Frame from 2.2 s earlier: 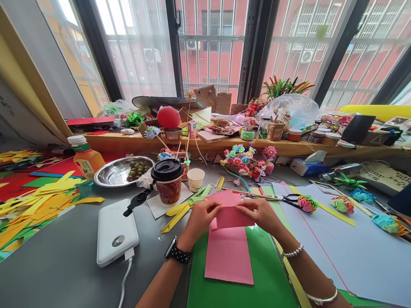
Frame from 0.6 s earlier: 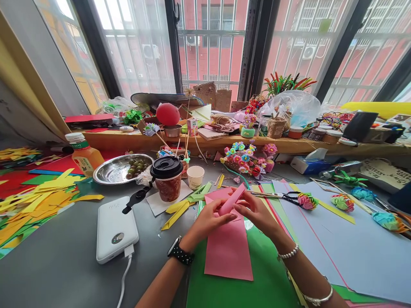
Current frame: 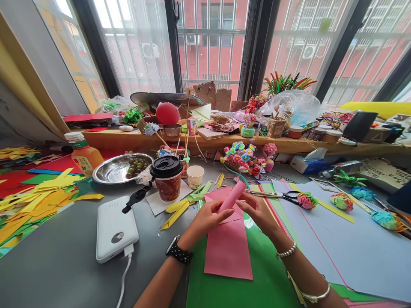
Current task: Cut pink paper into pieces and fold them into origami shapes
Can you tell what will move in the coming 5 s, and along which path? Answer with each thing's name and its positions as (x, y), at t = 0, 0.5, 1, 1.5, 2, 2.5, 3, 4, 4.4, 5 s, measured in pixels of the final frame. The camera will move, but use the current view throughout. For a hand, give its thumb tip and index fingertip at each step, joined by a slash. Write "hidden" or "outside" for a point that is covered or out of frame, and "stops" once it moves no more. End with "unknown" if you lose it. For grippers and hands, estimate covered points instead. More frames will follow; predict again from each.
pink paper piece: (232, 198) (230, 199) (233, 197) (226, 207) (231, 212) (234, 214) (234, 217) (236, 225) (236, 222) (235, 219)
left hand: (234, 211)/(235, 207) (232, 210)/(230, 208) (230, 210)/(229, 202) (222, 199)/(226, 196) (225, 203)/(227, 200) (228, 205)/(230, 203) (228, 207)/(232, 205) (229, 200)/(232, 201) stops
right hand: (237, 202)/(229, 195) (234, 202)/(229, 194) (239, 200)/(235, 202) (236, 206)/(229, 204) (237, 203)/(231, 199) (237, 202)/(232, 202) (237, 201)/(232, 203) (238, 199)/(240, 207) (237, 200)/(234, 203) (237, 199)/(234, 203)

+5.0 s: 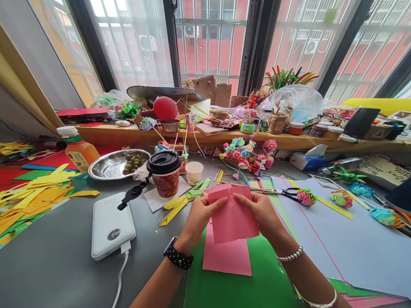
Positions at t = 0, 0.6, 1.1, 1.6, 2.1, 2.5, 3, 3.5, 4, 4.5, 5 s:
pink paper piece: (234, 216) (231, 212) (232, 212) (231, 203) (231, 203) (231, 198) (241, 189) (238, 190) (244, 184) (242, 189) (238, 185)
left hand: (227, 199)/(230, 196) (229, 200)/(230, 197) (226, 197)/(228, 194) (228, 201)/(230, 198) (228, 201)/(230, 195) (228, 202)/(230, 199) (226, 197)/(226, 198) (232, 208)/(230, 207) (225, 207)/(220, 208) (204, 191)/(207, 195) (205, 187)/(199, 191)
right hand: (237, 195)/(233, 200) (235, 197)/(233, 200) (236, 196)/(232, 198) (235, 199)/(233, 200) (235, 197)/(232, 200) (236, 197)/(231, 198) (237, 194)/(233, 193) (237, 195)/(234, 196) (244, 188)/(238, 191) (248, 192)/(245, 196) (246, 192)/(246, 197)

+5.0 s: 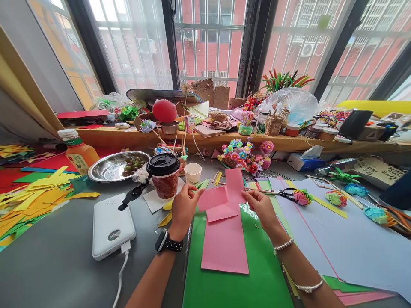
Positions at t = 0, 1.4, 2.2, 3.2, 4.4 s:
pink paper piece: (235, 186) (216, 200) (233, 219) (235, 220) (225, 207)
left hand: (203, 188)/(197, 192) (219, 195)/(226, 195) (234, 211)/(241, 214) (236, 212)/(235, 216) (225, 201)/(226, 205)
right hand: (243, 193)/(243, 198) (225, 216)/(216, 200) (234, 200)/(231, 203) (233, 200)/(230, 203) (228, 210)/(227, 216)

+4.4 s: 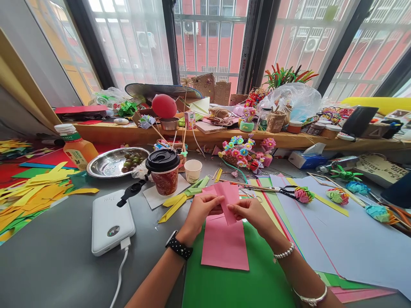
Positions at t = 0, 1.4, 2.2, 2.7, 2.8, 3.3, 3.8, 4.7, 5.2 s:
pink paper piece: (226, 204) (224, 199) (233, 212) (233, 215) (234, 217) (234, 219) (234, 221) (232, 212) (230, 207)
left hand: (226, 197)/(227, 202) (223, 194)/(225, 198) (234, 205)/(236, 208) (236, 208)/(235, 212) (236, 209)/(234, 214) (233, 206)/(232, 211) (236, 210)/(231, 214) (233, 205)/(229, 210) (231, 202)/(226, 208)
right hand: (228, 207)/(228, 213) (227, 208)/(227, 213) (235, 200)/(232, 201) (235, 199)/(232, 203) (235, 199)/(232, 203) (234, 200)/(230, 203) (236, 196)/(235, 203) (233, 199)/(236, 210) (233, 198)/(235, 209)

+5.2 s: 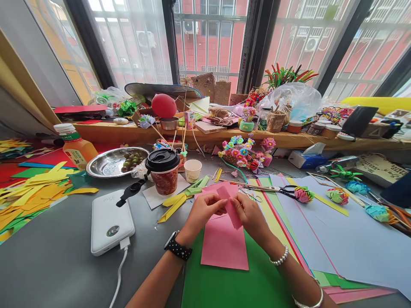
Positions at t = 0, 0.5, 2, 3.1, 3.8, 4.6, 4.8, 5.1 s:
pink paper piece: (230, 207) (227, 201) (224, 205) (225, 201) (226, 201) (232, 191) (228, 199) (228, 204)
left hand: (230, 202)/(225, 208) (230, 202)/(228, 206) (221, 199)/(224, 195) (219, 201)/(222, 204) (217, 199)/(219, 204) (207, 190)/(209, 189) (218, 198)/(221, 194) (224, 204)/(227, 206)
right hand: (232, 198)/(234, 209) (231, 198)/(235, 209) (231, 203)/(228, 207) (236, 197)/(233, 196) (240, 196)/(236, 198) (247, 191)/(242, 192) (240, 197)/(235, 197) (231, 203)/(230, 206)

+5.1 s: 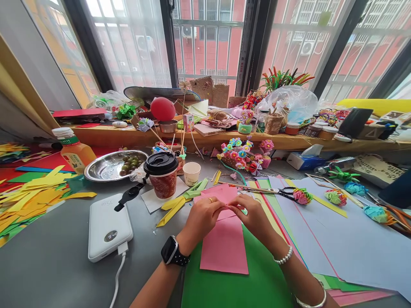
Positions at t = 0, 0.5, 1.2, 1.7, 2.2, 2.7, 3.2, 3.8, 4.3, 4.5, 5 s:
pink paper piece: (227, 207) (223, 198) (227, 197) (226, 203) (226, 207) (225, 200) (225, 199) (228, 200) (226, 201) stops
left hand: (223, 207)/(226, 209) (212, 200)/(216, 202) (206, 195)/(207, 196) (216, 203)/(217, 204) (220, 205)/(222, 208) (210, 195)/(213, 189) (214, 200)/(217, 200) (209, 197)/(214, 195) (214, 202)/(219, 203) stops
right hand: (230, 206)/(229, 209) (245, 193)/(242, 195) (239, 199)/(235, 201) (235, 202)/(230, 202) (231, 206)/(227, 206) (236, 202)/(232, 202) (244, 194)/(240, 195) (238, 202)/(233, 203) (240, 200)/(235, 200) (244, 197)/(239, 197) (235, 203)/(233, 200)

